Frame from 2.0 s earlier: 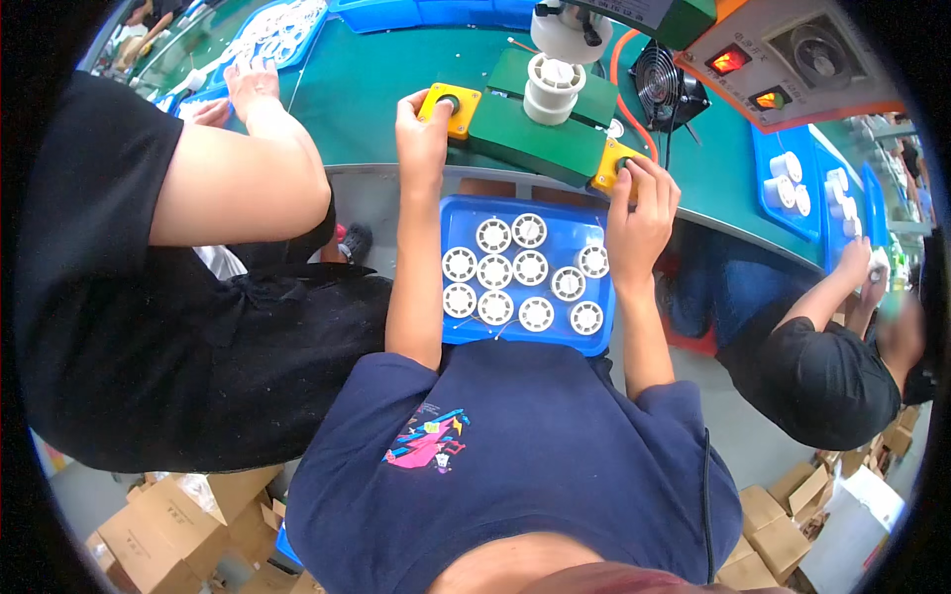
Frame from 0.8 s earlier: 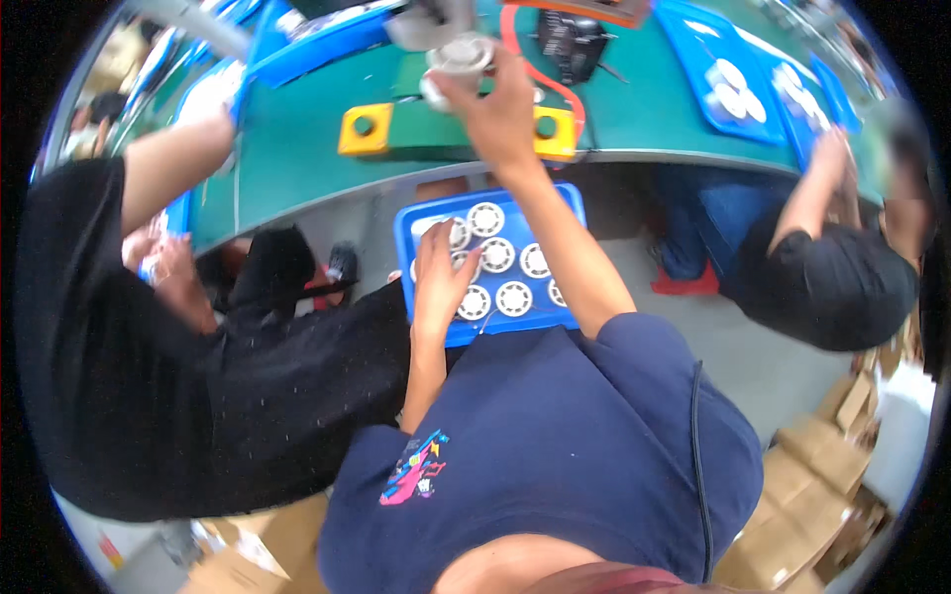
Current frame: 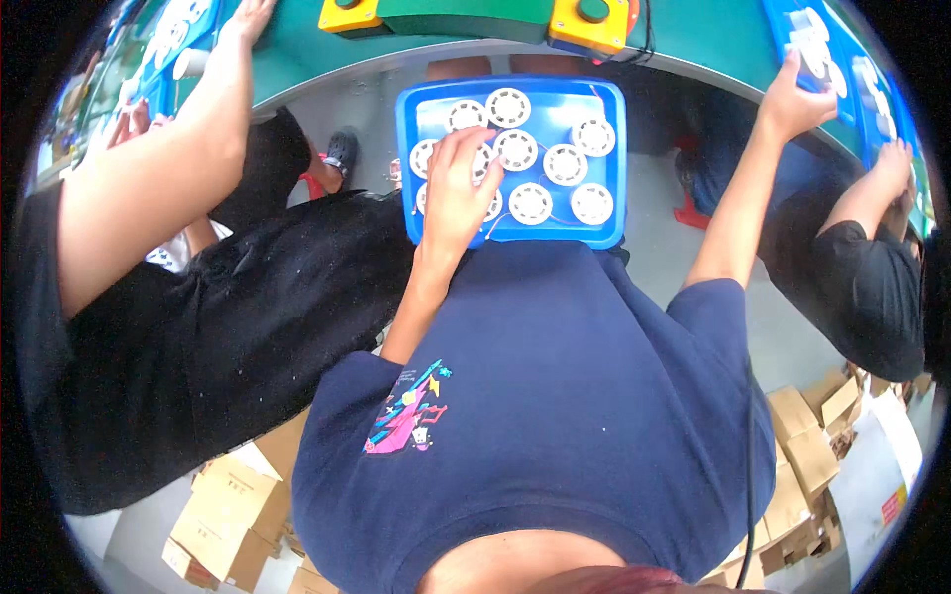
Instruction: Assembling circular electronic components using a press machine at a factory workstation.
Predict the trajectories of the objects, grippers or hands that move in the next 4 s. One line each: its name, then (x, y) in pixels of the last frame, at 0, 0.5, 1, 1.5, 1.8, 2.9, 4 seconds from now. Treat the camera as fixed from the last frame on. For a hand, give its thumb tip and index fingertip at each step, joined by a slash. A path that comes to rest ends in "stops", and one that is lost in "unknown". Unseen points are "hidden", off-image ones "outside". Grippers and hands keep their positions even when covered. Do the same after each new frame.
white round component with wire: (593, 137) (597, 139) (569, 225) (481, 311) (496, 315) (549, 167) (542, 143)
left hand: (500, 163)/(488, 135) (566, 165)/(568, 124) (576, 269)/(576, 201) (505, 336)/(504, 292) (516, 341)/(518, 316) (601, 211)/(558, 113) (594, 183)/(532, 105)
right hand: (785, 52)/(820, 80) (598, 171)/(591, 113) (563, 254)/(572, 224) (481, 274)/(497, 274) (476, 287)/(509, 283) (557, 214)/(568, 123) (534, 186)/(561, 112)

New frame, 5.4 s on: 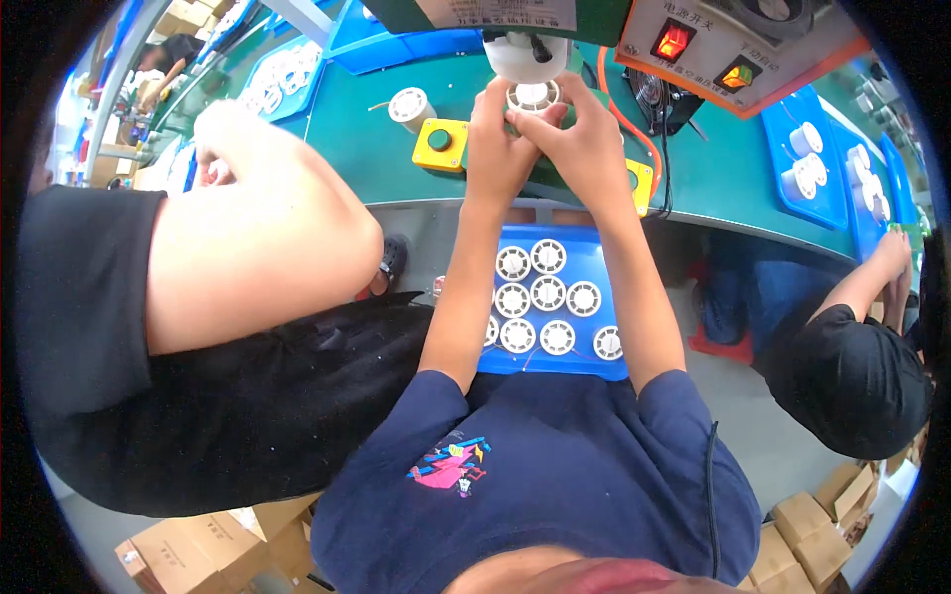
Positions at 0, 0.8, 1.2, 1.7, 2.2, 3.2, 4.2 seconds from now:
white round component with wire: (532, 98) (532, 105) (532, 105) (532, 105) (534, 102) (716, 188) (799, 180)
white round component with wire: (410, 108) (410, 108) (410, 108) (410, 108) (410, 108) (402, 103) (470, 86)
left hand: (554, 110)/(524, 84) (480, 158)/(449, 131) (450, 148)/(442, 137) (417, 169)/(410, 160) (406, 138)/(386, 134) (416, 100)/(382, 96) (498, 92)/(443, 61)
right hand: (516, 117)/(545, 79) (573, 159)/(615, 117) (620, 188)/(627, 189) (545, 147)/(577, 101) (515, 124)/(543, 79) (689, 203)/(736, 180) (753, 190)/(778, 189)

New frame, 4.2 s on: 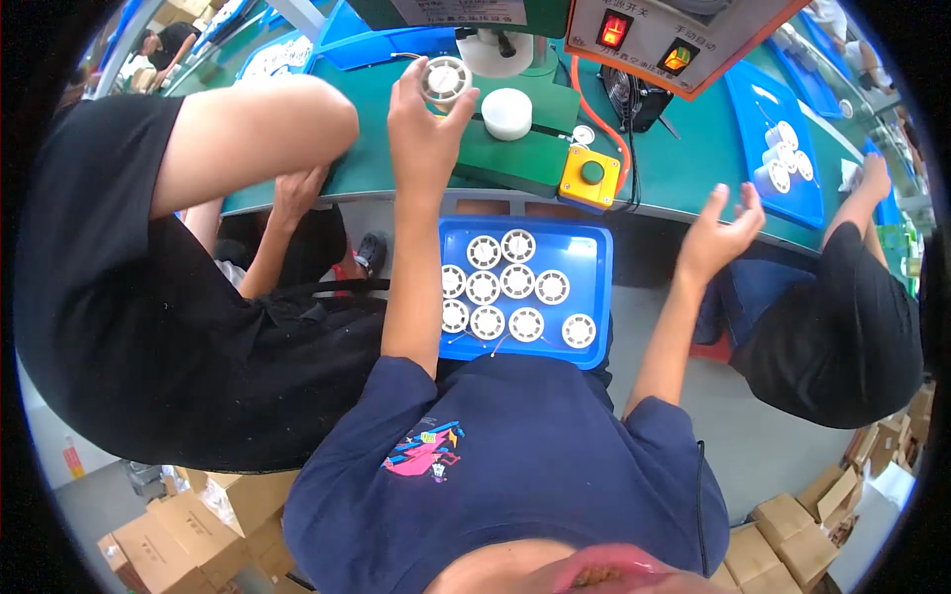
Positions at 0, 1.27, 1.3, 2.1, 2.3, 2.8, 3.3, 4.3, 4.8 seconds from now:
white round component with wire: (444, 82) (508, 95) (506, 94) (510, 104) (510, 104) (504, 99) (505, 148) (770, 165) (772, 173)
white round component with wire: hidden hidden hidden hidden hidden (669, 158) (669, 158) (694, 88) (715, 197)
left hand: (473, 89)/(423, 59) (490, 119)/(452, 90) (479, 123)/(440, 99) (423, 119)/(407, 110) (418, 129)/(410, 126) (401, 135)/(390, 128) (456, 151)/(460, 132) (707, 121)/(670, 74) (723, 222)/(702, 169)
right hand: (722, 185)/(748, 184) (526, 71)/(521, 71) (528, 68)/(522, 68) (594, 175)/(597, 172) (591, 174)/(595, 169) (480, 115)/(519, 86) (483, 172)/(523, 125) (746, 163)/(775, 177) (737, 220)/(759, 200)

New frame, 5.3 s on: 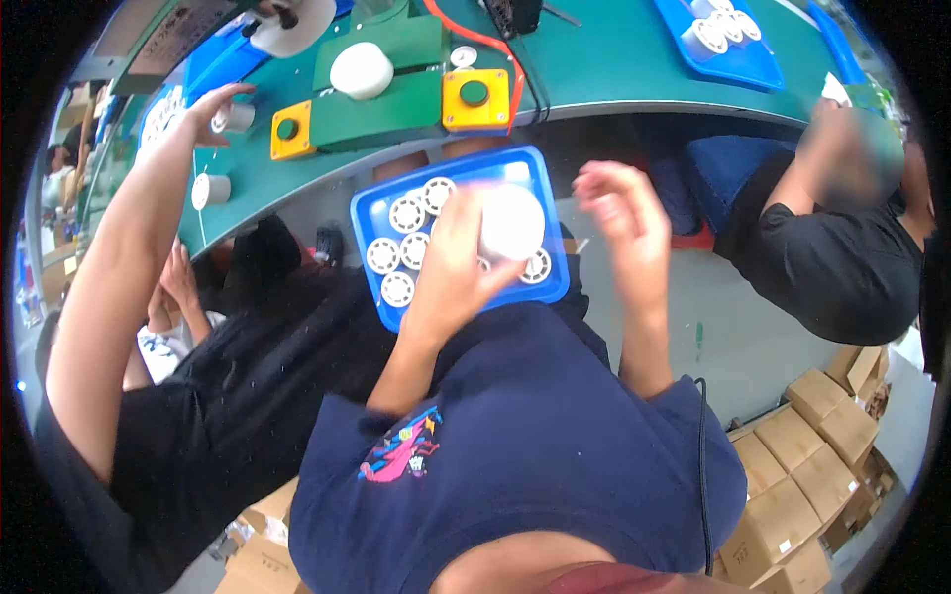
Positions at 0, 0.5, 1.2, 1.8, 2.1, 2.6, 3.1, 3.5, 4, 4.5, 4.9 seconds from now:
white round component with wire: (508, 223) (477, 351) (469, 355) (441, 188) (440, 191) (440, 201) (426, 193) (371, 72) (353, 57) stops
left hand: (516, 260)/(495, 184) (486, 375)/(491, 331) (494, 368)/(489, 330) (495, 206)/(437, 156) (485, 208)/(438, 160) (485, 214)/(428, 174) (478, 206)/(404, 166) (418, 92)/(350, 47) (379, 77)/(334, 41) stops
right hand: (590, 201)/(578, 188) (447, 316)/(464, 320) (442, 332)/(468, 342) (433, 216)/(455, 158) (432, 228)/(439, 161) (429, 235)/(438, 173) (415, 231)/(425, 164) (355, 111)/(374, 47) (338, 91)/(348, 35) (336, 86)/(345, 28) (341, 86)/(349, 35)

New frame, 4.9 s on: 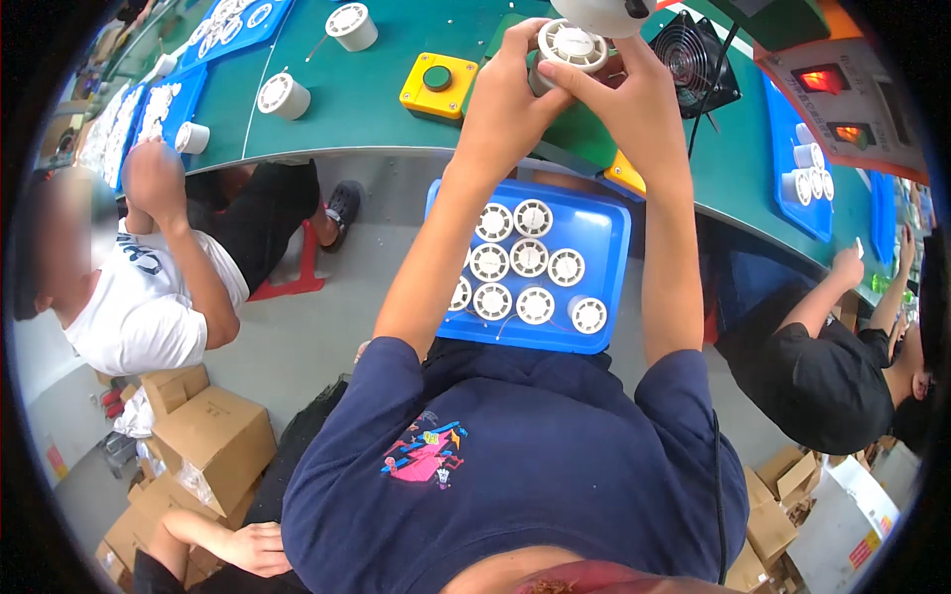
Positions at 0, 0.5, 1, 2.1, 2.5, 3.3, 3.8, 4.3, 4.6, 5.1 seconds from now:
left hand: (582, 84)/(549, 27) (575, 83)/(547, 15) (584, 85)/(548, 18) (577, 90)/(559, 25) (572, 93)/(558, 31) (435, 69)/(420, 53) (436, 68)/(426, 54) (424, 70)/(419, 59) (422, 73)/(417, 62) (417, 74)/(411, 63)
right hand: (545, 73)/(574, 28) (555, 71)/(575, 31) (558, 69)/(574, 33) (555, 69)/(576, 35) (554, 67)/(576, 34) (624, 119)/(660, 93) (637, 162)/(647, 163) (586, 108)/(621, 69) (554, 73)/(589, 19) (532, 79)/(559, 43)

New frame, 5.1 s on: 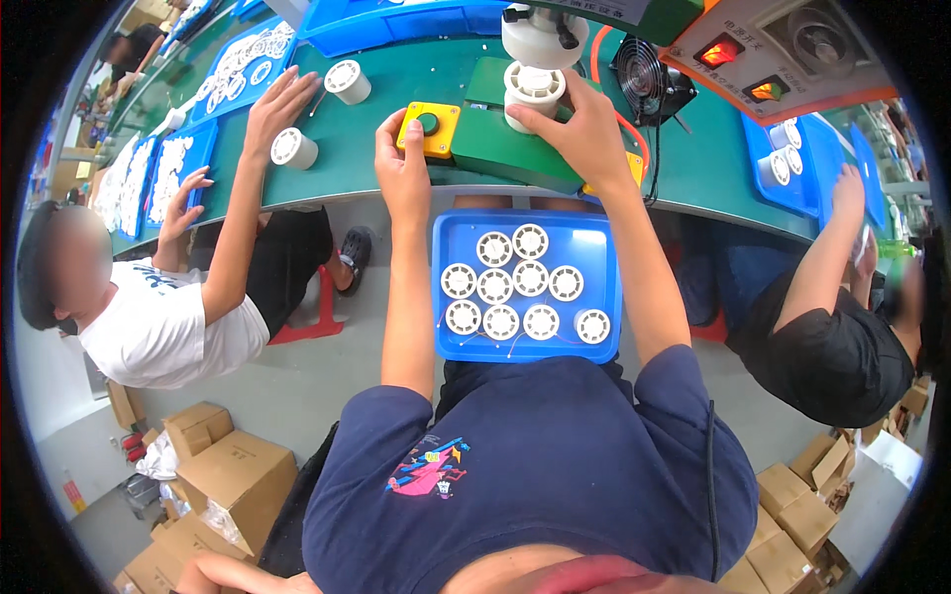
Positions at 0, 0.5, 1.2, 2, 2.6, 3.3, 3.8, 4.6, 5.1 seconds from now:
white round component with wire: (533, 86) (676, 171) (782, 176) (773, 175) stops
white round component with wire: (293, 148) (293, 148) (293, 148) (304, 156) (464, 192) (537, 87) stops
left hand: (413, 120)/(407, 110) (404, 126)/(400, 116) (404, 153)/(390, 143) (333, 149)/(284, 155) (485, 217)/(433, 164) (548, 117)/(517, 61) (548, 120)/(520, 62) (429, 121)/(408, 101) (427, 115)/(416, 100)
right hand: (511, 114)/(531, 78) (635, 179)/(677, 160) (763, 166)/(776, 179) (574, 226)/(580, 212) (460, 223)/(471, 157) (515, 105)/(547, 67) (517, 97)/(545, 64) (514, 94)/(545, 65) (609, 182)/(623, 165)

